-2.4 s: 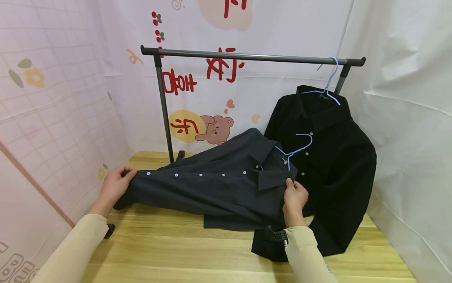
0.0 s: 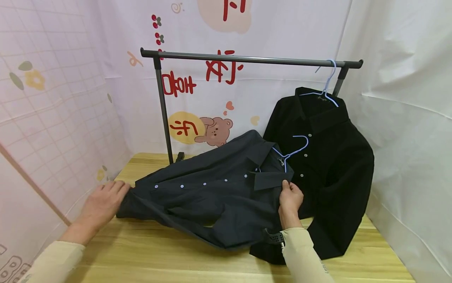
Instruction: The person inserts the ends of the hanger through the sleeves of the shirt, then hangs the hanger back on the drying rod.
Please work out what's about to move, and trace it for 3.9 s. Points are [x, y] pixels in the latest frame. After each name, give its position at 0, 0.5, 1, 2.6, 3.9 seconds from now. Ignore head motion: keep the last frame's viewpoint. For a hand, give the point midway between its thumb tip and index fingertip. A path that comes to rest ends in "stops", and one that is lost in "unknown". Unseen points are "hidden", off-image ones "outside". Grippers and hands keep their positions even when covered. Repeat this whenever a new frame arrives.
light blue hanger: [285, 157] [284, 158] [284, 157] [288, 149] [273, 128]
left hand: [123, 189] [107, 209] [126, 202] unknown
right hand: [285, 183] [284, 186] [284, 184] [292, 177] [286, 155]

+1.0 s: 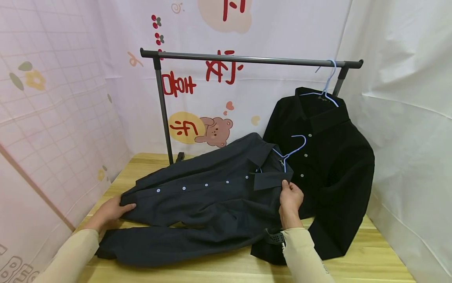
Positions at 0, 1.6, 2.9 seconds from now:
light blue hanger: [284, 157] [289, 149] [273, 128]
right hand: [284, 184] [292, 177] [286, 155]

